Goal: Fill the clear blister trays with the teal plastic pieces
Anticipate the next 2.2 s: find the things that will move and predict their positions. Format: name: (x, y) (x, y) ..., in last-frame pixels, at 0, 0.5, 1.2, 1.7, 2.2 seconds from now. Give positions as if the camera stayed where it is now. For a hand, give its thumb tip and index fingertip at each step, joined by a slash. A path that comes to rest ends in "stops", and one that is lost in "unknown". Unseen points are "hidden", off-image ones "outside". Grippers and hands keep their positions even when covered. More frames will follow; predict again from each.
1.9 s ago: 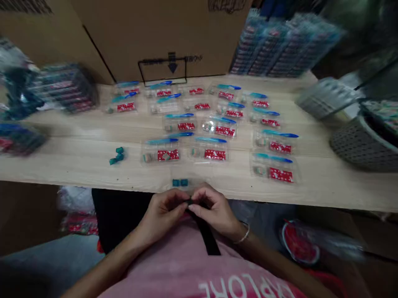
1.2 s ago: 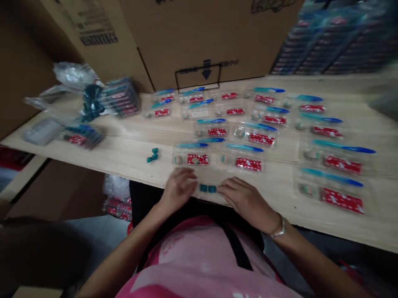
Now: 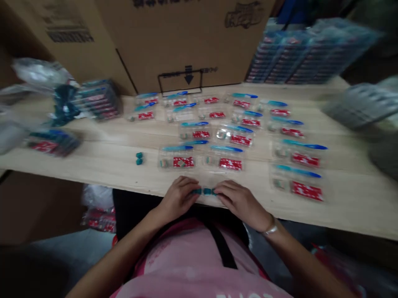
clear blister tray: (206, 190) (206, 189) (207, 188) (207, 191) (186, 200)
teal plastic piece: (198, 191) (197, 190) (206, 190) (206, 192) (182, 205)
teal plastic piece: (195, 203) (188, 190) (195, 192) (199, 194) (173, 205)
left hand: (194, 191)/(199, 187) (142, 154)/(141, 151) (199, 192)/(205, 190) (200, 200)/(203, 191) (166, 207)/(169, 206)
right hand: (217, 194)/(212, 195) (222, 191)/(219, 189) (226, 192)/(221, 192) (221, 202)/(216, 195) (214, 210)/(202, 205)

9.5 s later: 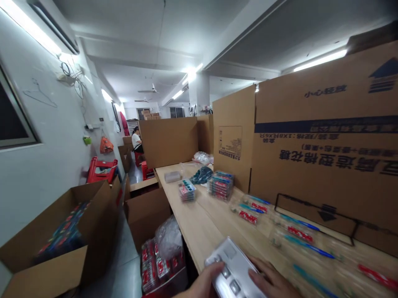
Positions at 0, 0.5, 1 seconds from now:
stack of clear blister trays: (233, 270) (210, 247) (216, 255)
left hand: (223, 262)/(236, 278) (212, 267)/(212, 270) (209, 249)/(210, 238)
right hand: (241, 262)/(235, 257) (219, 250)/(220, 244) (220, 261)/(221, 251)

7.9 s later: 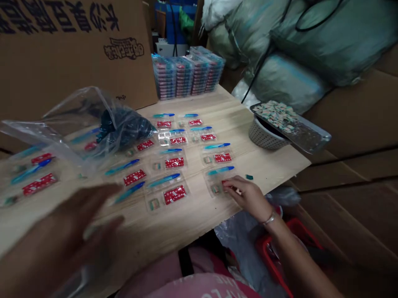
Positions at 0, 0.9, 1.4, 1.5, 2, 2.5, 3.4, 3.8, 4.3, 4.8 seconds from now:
stack of clear blister trays: (78, 280) (78, 280) (78, 280) (78, 280) (78, 280) (42, 293) (45, 287) (48, 285) (44, 277) (44, 277)
teal plastic piece: (249, 177) (252, 177) (231, 185) (226, 187) (179, 221) (178, 220) (174, 229) (175, 224) (174, 224) (188, 212)
left hand: (115, 222)/(122, 189) (172, 232)/(171, 210) (134, 201)/(135, 187) (148, 208)/(151, 198) (110, 268)/(103, 243) outside/(48, 261) outside/(44, 245) outside/(43, 255) (37, 258)/(38, 258) (145, 239)/(145, 241)
right hand: (226, 186)/(220, 188) (253, 179)/(248, 176) unknown

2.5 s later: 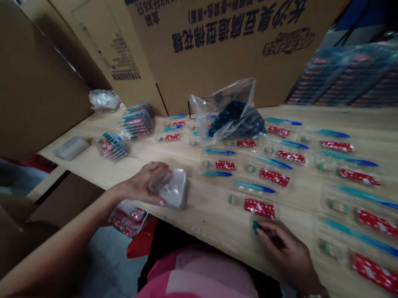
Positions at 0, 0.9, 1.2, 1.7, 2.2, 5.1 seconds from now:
teal plastic piece: (256, 226) (244, 229) (245, 226) (246, 226) (272, 233) (279, 251)
left hand: (163, 205)/(172, 175) (164, 205)/(172, 166) (164, 203)/(170, 170) (169, 169)/(167, 170) (227, 212)/(225, 214) unknown
right hand: (258, 230)/(256, 226) (250, 235)/(246, 229) (249, 234)/(247, 228) (252, 231)/(248, 227) (270, 236)/(268, 228) (364, 266)/(358, 249)

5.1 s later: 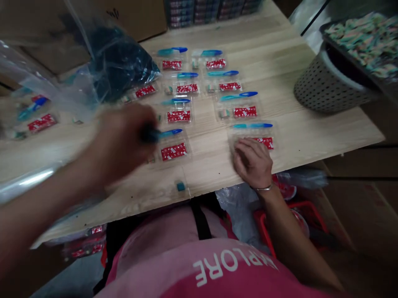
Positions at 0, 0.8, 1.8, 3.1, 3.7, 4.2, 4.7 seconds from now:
clear blister tray: (159, 190) (159, 190) (159, 190) (167, 184) stops
teal plastic piece: hidden (236, 171) (186, 200) (173, 188) hidden hidden hidden
teal plastic piece: hidden (221, 164) (221, 164) hidden (222, 167) (207, 182) (180, 189)
right hand: (236, 154)/(232, 145) (238, 176)/(234, 171) (190, 203)/(189, 210) (203, 175)/(198, 172) (221, 168)/(223, 167) (212, 183)/(216, 186) (184, 193)/(186, 194)

